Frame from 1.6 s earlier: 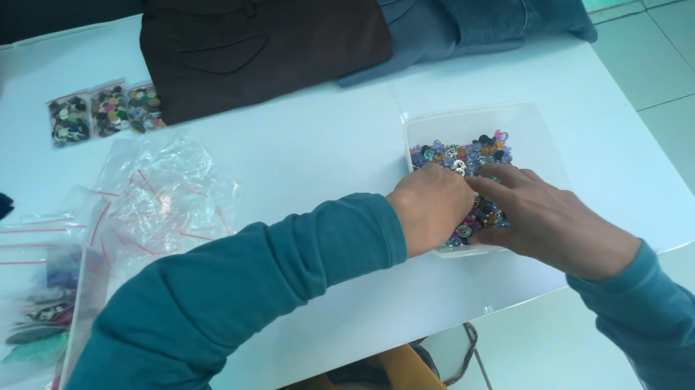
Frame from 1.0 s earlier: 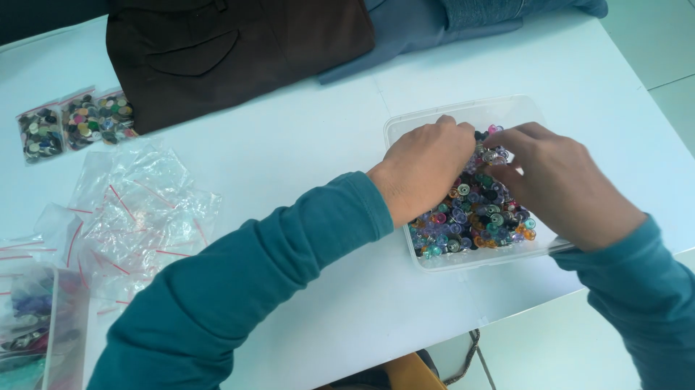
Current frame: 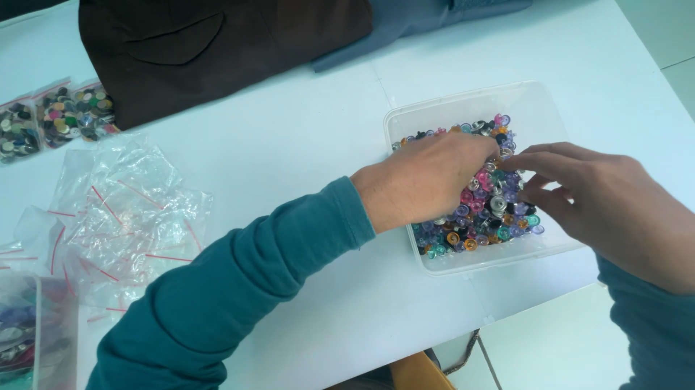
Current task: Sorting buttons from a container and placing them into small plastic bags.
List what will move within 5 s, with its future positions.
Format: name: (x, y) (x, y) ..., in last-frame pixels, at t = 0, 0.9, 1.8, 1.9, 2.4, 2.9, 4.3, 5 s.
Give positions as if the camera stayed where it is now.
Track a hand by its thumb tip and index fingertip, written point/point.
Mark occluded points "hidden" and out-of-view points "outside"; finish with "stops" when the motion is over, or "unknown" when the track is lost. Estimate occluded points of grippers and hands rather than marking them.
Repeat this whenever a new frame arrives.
pink button: hidden hidden hidden (392, 176) (274, 205) (279, 204) (275, 201) (275, 201)
pink button: hidden hidden (470, 187) (430, 186) (291, 200) stops
left hand: (446, 182)/(478, 176) (473, 187)/(476, 185) (435, 180)/(435, 168) (393, 176)/(383, 171) (269, 206)/(272, 197) (272, 198)/(272, 186) (437, 192)/(437, 191) (272, 236)/(268, 229)
right hand: (526, 195)/(502, 166) (507, 195)/(502, 184) (477, 201)/(475, 184) (436, 198)/(432, 179) (296, 201)/(292, 193) (293, 200)/(287, 189) (487, 189)/(486, 172) (299, 237)/(287, 228)

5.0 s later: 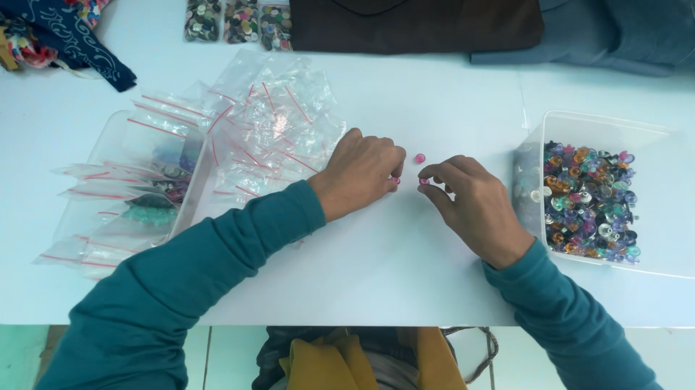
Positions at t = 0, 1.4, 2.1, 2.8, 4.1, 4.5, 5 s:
pink button: hidden hidden (603, 199) (408, 203) hidden hidden hidden
left hand: (392, 180)/(392, 173) (585, 196)/(588, 199) (555, 167)/(545, 154) (391, 200)/(386, 193) (574, 183)/(570, 194) (566, 189)/(569, 194) (588, 200)/(597, 179)
right hand: (428, 185)/(422, 174) (596, 236)/(590, 234) (604, 210)/(612, 196) (417, 207)/(413, 195) (593, 224)/(590, 210) (594, 219)/(594, 218) (621, 205)/(609, 193)

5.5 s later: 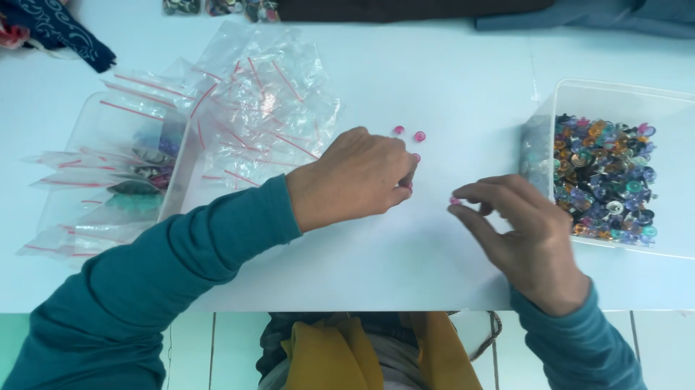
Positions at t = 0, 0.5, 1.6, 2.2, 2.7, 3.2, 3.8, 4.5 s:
pink button: (410, 186) hidden hidden hidden hidden hidden (389, 201) (389, 201)
pink button: (455, 202) (403, 206) hidden hidden hidden hidden hidden hidden
pink button: hidden hidden hidden hidden hidden hidden (395, 228) (374, 225)
pink button: hidden hidden hidden hidden hidden (623, 132) (418, 221) hidden
left hand: (403, 184)/(393, 187) (379, 198)/(370, 199) (586, 153)/(586, 168) (575, 149)/(581, 154) (581, 148)/(586, 152) (604, 152)/(608, 148) (396, 234)/(394, 223) (312, 238)/(315, 234)
right hand: (452, 212)/(459, 194) (406, 212)/(403, 199) (636, 159)/(609, 143) (621, 164)/(605, 142) (642, 144)/(622, 136) (628, 135)/(631, 124) (420, 230)/(422, 212) (371, 222)/(366, 205)

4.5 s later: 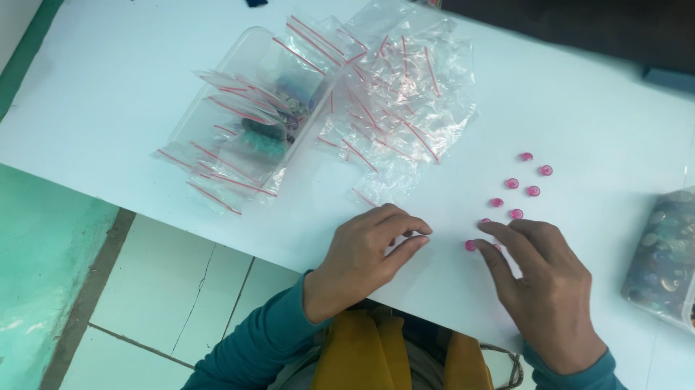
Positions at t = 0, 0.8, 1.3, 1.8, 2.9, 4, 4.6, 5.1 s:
small clear zip bag with red seal: (374, 190) (407, 191) (564, 132) (535, 160) (529, 143) (525, 150) (527, 157) (523, 148)
pink button: (526, 157) (526, 157) (526, 157) (526, 157) (526, 157) (564, 155) (557, 161) hidden
pink button: (545, 170) (545, 170) (545, 170) (545, 170) (545, 170) (574, 161) hidden hidden
left hand: (424, 238)/(427, 235) (402, 218)/(400, 171) (570, 131)/(556, 132) (528, 153)/(519, 157) (545, 180)/(556, 120) (541, 185)/(550, 126) (545, 190)/(556, 135) (537, 181)/(551, 122)
right hand: (482, 241)/(484, 224) (430, 202)/(425, 193) (616, 167)/(630, 153) (548, 173)/(551, 164) (603, 159)/(595, 147) (564, 165)/(575, 147) (558, 169)/(571, 153) (536, 190)/(545, 167)

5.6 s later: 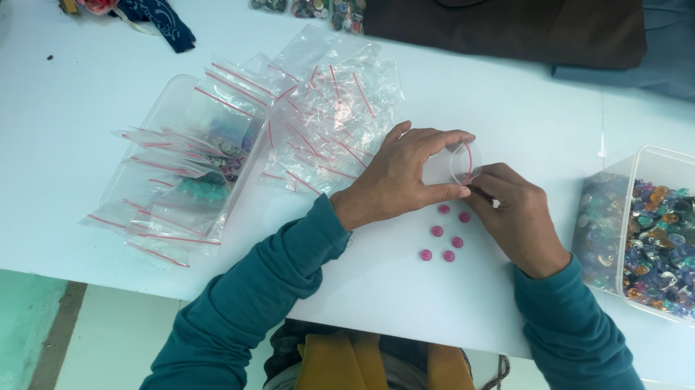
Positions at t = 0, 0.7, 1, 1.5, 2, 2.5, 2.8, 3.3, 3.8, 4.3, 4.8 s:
pink button: hidden (484, 175) (444, 174) hidden hidden hidden hidden hidden hidden hidden hidden
pink button: (482, 187) (493, 179) (494, 180) hidden hidden hidden hidden hidden hidden hidden hidden
pink button: (443, 209) (443, 209) (443, 209) (443, 209) (437, 216) (491, 183) (489, 180) hidden hidden hidden hidden
pink button: (465, 217) (465, 217) (465, 217) (465, 217) (480, 202) (498, 185) (497, 183) (496, 183) hidden hidden hidden
pink button: (437, 231) (437, 231) (437, 231) (437, 231) (437, 231) (437, 231) (437, 231) (437, 231) (437, 231) (433, 232) (471, 207)
pink button: (457, 242) (457, 242) (457, 242) (457, 242) (457, 242) (457, 242) (457, 242) (457, 242) (457, 242) (466, 226) (478, 208)
left hand: (469, 193)/(471, 134) (470, 201)/(474, 147) (469, 200)/(475, 148) (469, 197)/(472, 144) (467, 187)/(469, 131) (468, 194)/(472, 143) (471, 201)/(476, 150) (470, 204)/(476, 153) (463, 181)/(463, 133) (463, 179)/(463, 128) (468, 192)/(472, 143)
right hand: (463, 193)/(464, 184) (482, 185)/(488, 164) (484, 185)/(490, 163) (498, 177)/(501, 160) (440, 222)/(430, 209) (487, 194)/(489, 173) (488, 191)/(492, 167) (488, 189)/(493, 167) (472, 225)/(462, 199) (435, 237)/(426, 226) (475, 217)/(469, 201)

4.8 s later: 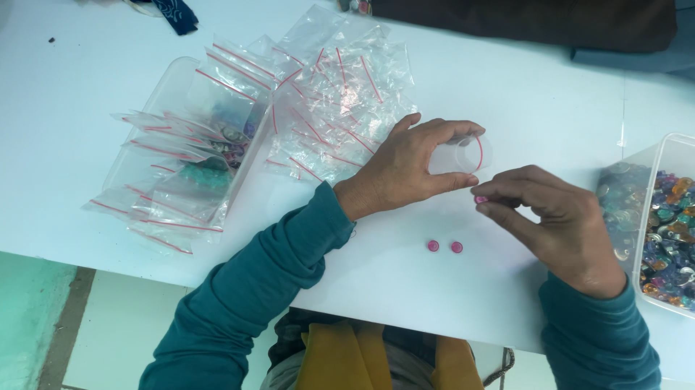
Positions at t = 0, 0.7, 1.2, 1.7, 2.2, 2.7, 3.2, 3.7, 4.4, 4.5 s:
small clear zip bag with red seal: (462, 154) (464, 172) (460, 153) (455, 143) (470, 172) (470, 180) (466, 160) (480, 131) (485, 139) (478, 133)
pink button: (433, 246) (433, 246) (433, 246) (417, 268) (516, 190) hidden hidden hidden hidden hidden
pink button: (456, 247) (456, 247) (456, 247) (485, 223) (522, 192) hidden hidden hidden hidden hidden
left hand: (476, 183)/(481, 133) (480, 200)/(486, 149) (474, 183)/(479, 131) (471, 175)/(473, 124) (484, 202)/(490, 151) (485, 211)/(494, 159) (479, 182)/(499, 137) (471, 169)/(478, 118) (464, 169)/(470, 129) (463, 159)/(469, 122)
right hand: (483, 210)/(477, 194) (497, 189)/(499, 170) (491, 214)/(486, 192) (415, 274)/(407, 270) (513, 200)/(520, 184) (503, 196)/(512, 169) (510, 174)/(516, 145) (462, 155)/(468, 146) (476, 161)/(475, 157) (465, 166)/(467, 151)

